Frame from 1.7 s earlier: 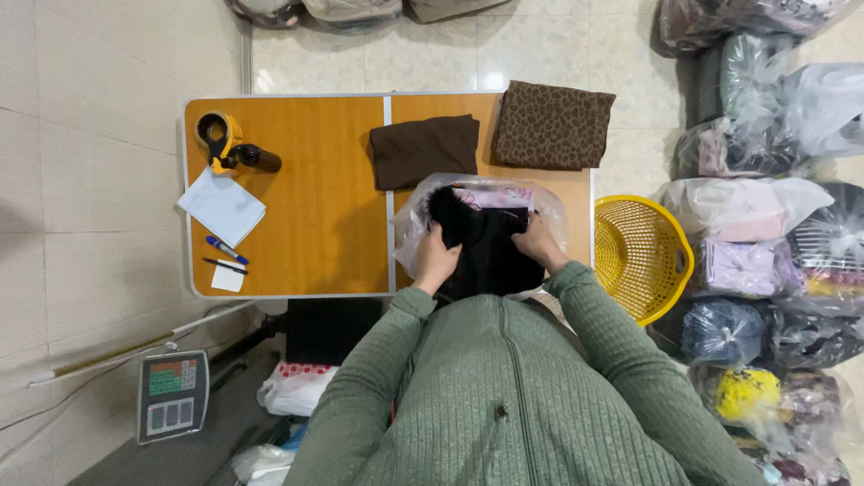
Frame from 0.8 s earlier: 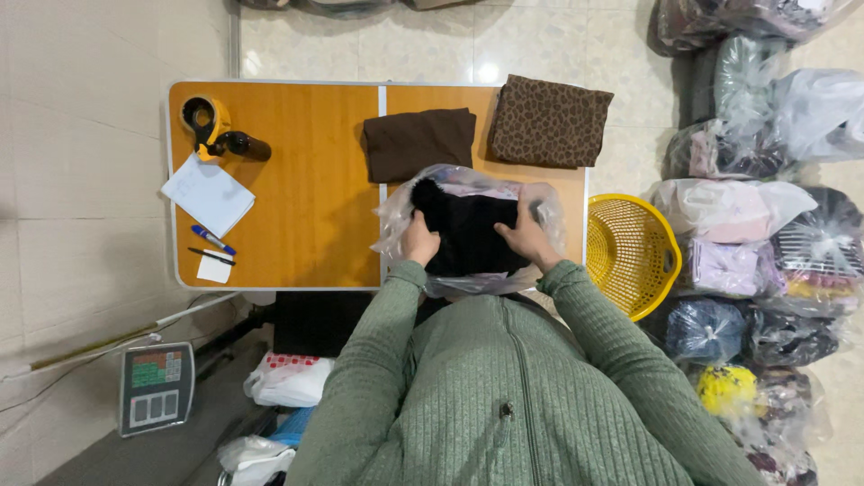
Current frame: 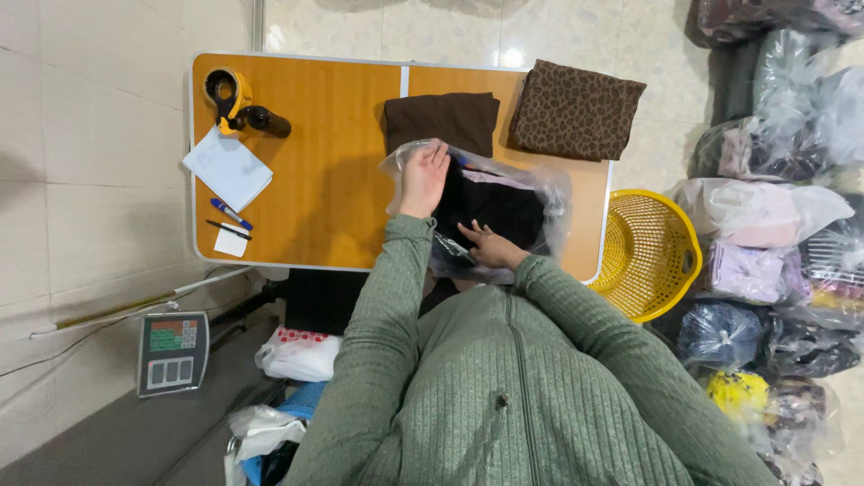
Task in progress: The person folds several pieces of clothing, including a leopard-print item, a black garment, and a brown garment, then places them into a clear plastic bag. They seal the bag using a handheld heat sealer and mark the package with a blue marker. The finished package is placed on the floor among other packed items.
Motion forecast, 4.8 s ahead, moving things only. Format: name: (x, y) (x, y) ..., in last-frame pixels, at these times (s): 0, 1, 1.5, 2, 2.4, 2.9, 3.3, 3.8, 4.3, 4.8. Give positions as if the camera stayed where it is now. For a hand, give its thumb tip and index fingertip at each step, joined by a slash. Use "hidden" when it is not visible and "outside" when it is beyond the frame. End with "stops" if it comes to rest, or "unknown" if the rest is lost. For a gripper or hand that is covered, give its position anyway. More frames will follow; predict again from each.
leopard-print garment: (576, 112) (576, 112) (576, 112) (576, 112) (576, 112) (576, 112) (576, 112) (576, 112) (555, 80) (548, 91)
left hand: (427, 149)/(436, 139) (460, 240)/(487, 223) (514, 228)/(529, 217) (509, 243)/(533, 238) (521, 228)/(522, 216) (569, 167)/(569, 159) (570, 151)/(568, 146) (543, 115)/(536, 106) (499, 124)/(488, 113) (506, 113)/(489, 100)
right hand: (473, 252)/(459, 222) (488, 261)/(501, 246) (505, 275)/(523, 276) (519, 276)/(523, 257) (538, 247)/(531, 234) (596, 207)/(592, 196) (599, 209)/(595, 200) (603, 173)/(598, 166) (587, 121)/(600, 110) (576, 118)/(589, 115)

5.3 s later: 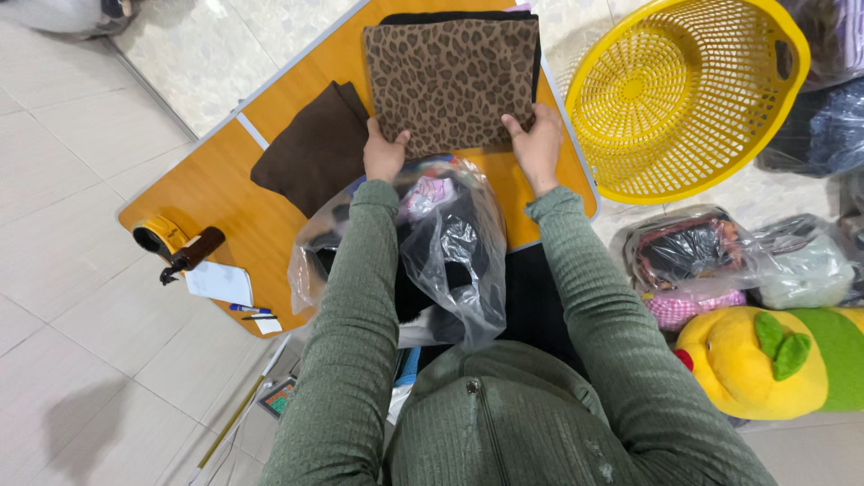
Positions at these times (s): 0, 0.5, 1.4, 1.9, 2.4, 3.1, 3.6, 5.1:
leopard-print garment: (451, 85) (446, 84) (436, 313) outside (398, 446) (410, 318) (418, 325) (372, 455)
left hand: (405, 133)/(377, 119) (401, 126)/(409, 125) (351, 328)/(367, 311) outside (328, 446)/(350, 429) (357, 333)/(363, 320) (422, 336)/(410, 314) (359, 472)/(330, 451)
right hand: (507, 119)/(531, 110) (518, 114)/(518, 121) (565, 265)/(546, 246) outside/(555, 481) (514, 365)/(507, 352) (489, 229)/(485, 229) (449, 281)/(441, 249) (459, 342)/(446, 306)

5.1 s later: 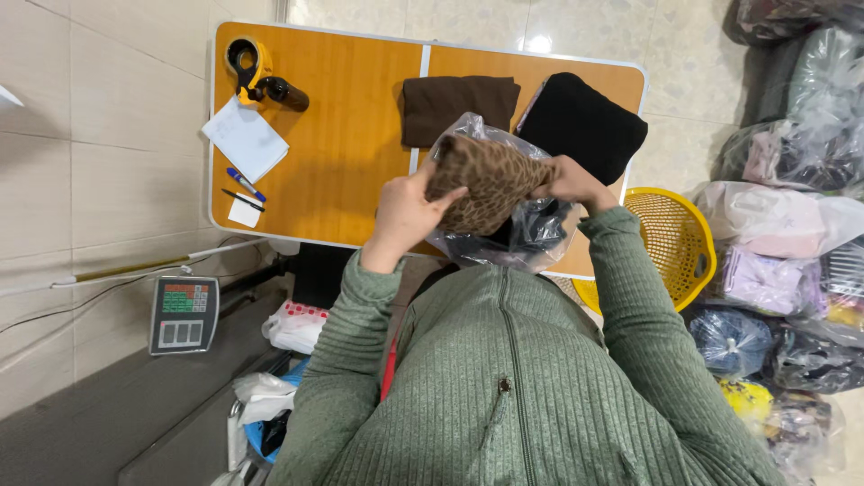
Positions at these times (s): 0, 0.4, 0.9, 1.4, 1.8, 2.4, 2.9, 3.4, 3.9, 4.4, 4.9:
clear plastic bag: (497, 205) (497, 205) (497, 205) (499, 195) (494, 195) (494, 196) (492, 197) (501, 194) (499, 191) (494, 190) (469, 199)
leopard-print garment: (486, 182) (508, 197) (498, 198) (494, 190) (494, 190) (494, 190) (493, 187) (496, 186) (512, 180) (497, 184) (468, 202)
left hand: (462, 192)/(446, 164) (466, 180)/(466, 179) (459, 189)/(444, 172) (434, 182)/(408, 163) (416, 193)/(412, 168) (396, 210)/(390, 184) (482, 214)/(488, 185) (413, 142)/(410, 146) (507, 199)/(519, 181) (520, 202)/(536, 172) (504, 227)/(525, 197)
right hand: (533, 197)/(527, 177) (572, 197)/(556, 191) (547, 220)/(562, 195) (574, 211)/(616, 187) (564, 222)/(578, 213) (589, 220)/(597, 204) (494, 231)/(486, 197) (498, 229)/(490, 198) (557, 189)/(559, 156) (585, 177)/(589, 174) (535, 201)/(537, 190)

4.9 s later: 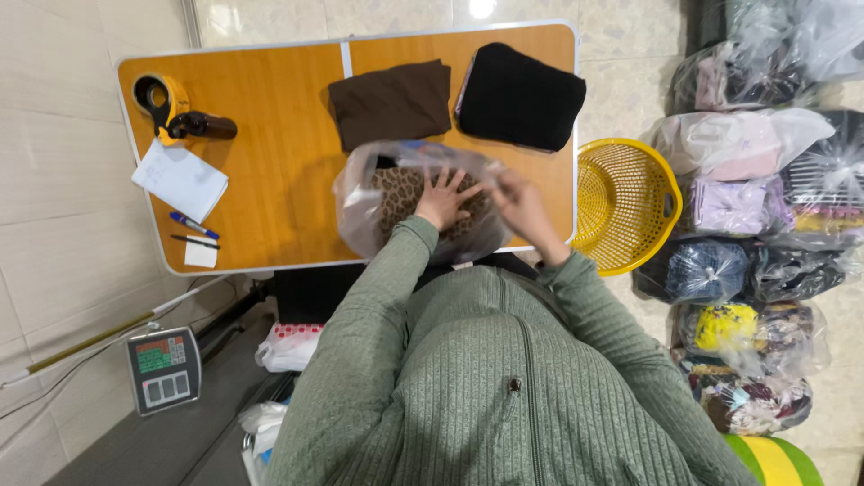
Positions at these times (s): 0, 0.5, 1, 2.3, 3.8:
clear plastic bag: (424, 203) (440, 199) (434, 190) (447, 192) (441, 191)
leopard-print garment: (428, 200) (449, 191) (440, 185) (441, 185) (441, 198)
left hand: (469, 217)/(484, 182) (424, 219)/(472, 212) (425, 217)/(462, 205) (445, 221)/(461, 193) (455, 241)/(474, 202)
right hand: (490, 191)/(491, 179) (504, 211)/(512, 206) (494, 209)/(504, 197) (527, 236)/(537, 229) (520, 208)/(523, 209)

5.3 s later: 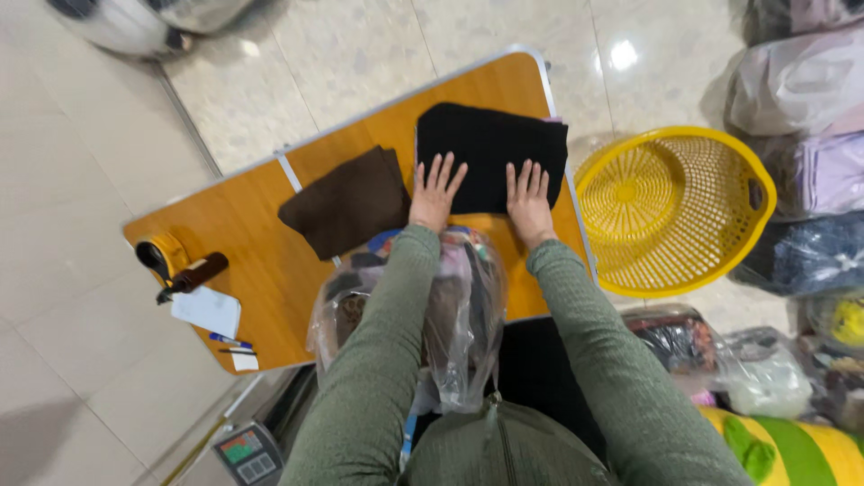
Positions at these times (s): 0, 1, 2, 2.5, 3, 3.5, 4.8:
clear plastic bag: (419, 313) (419, 313) (419, 313) (437, 331) (449, 313) (450, 323) (424, 383)
folded black garment: (489, 158) (436, 268) (422, 378) (411, 408) (418, 401) (425, 393) (415, 401)
left hand: (439, 195)/(463, 165) (379, 273)/(397, 254) (385, 396)/(399, 376) (454, 415)/(448, 379) (469, 403)/(468, 359) (464, 368)/(464, 340) (436, 373)/(427, 355)
right hand: (519, 196)/(512, 166) (490, 270)/(493, 242) (476, 396)/(455, 361) (500, 403)/(507, 355) (517, 386)/(525, 360) (538, 362)/(544, 361) (472, 437)/(491, 413)

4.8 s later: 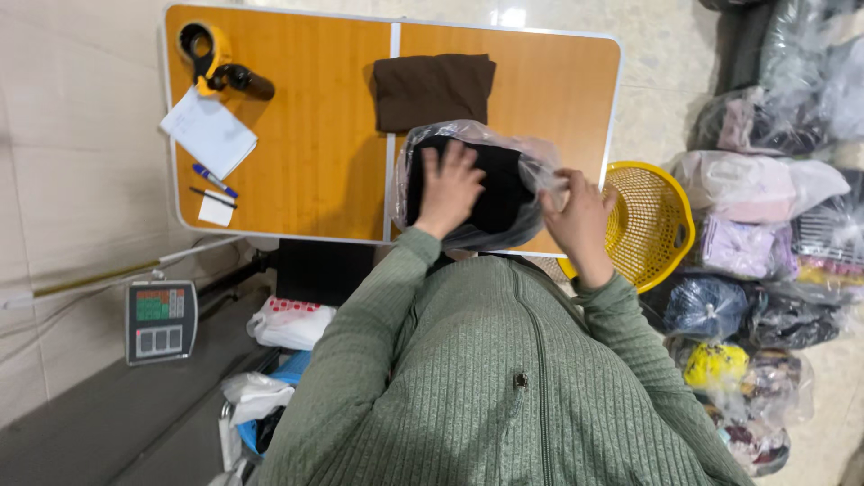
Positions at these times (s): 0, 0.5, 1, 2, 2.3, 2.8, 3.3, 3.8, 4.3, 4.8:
clear plastic bag: (475, 185) (476, 181) (482, 178) (477, 176) (478, 187) (481, 184) (483, 173) (486, 164) (490, 146) (493, 162)
folded black garment: (473, 185) (465, 183) (468, 182) (470, 177) (477, 187) (485, 179) (485, 179) (509, 162) (502, 150) (512, 157)
left hand: (479, 191)/(477, 172) (383, 187)/(379, 192) (403, 199)/(393, 202) (425, 174)/(420, 176) (412, 180)/(414, 172) (412, 164)/(417, 162) (413, 180)/(418, 180) (535, 166)/(538, 147) (539, 169)/(553, 133) (493, 185)/(491, 141)
right hand: (541, 194)/(563, 174) (439, 230)/(422, 186) (448, 225)/(431, 188) (446, 222)/(429, 188) (442, 215)/(436, 189) (566, 191)/(568, 169) (576, 171)/(564, 158) (578, 156)/(585, 125) (573, 154)/(584, 114) (486, 194)/(497, 143)

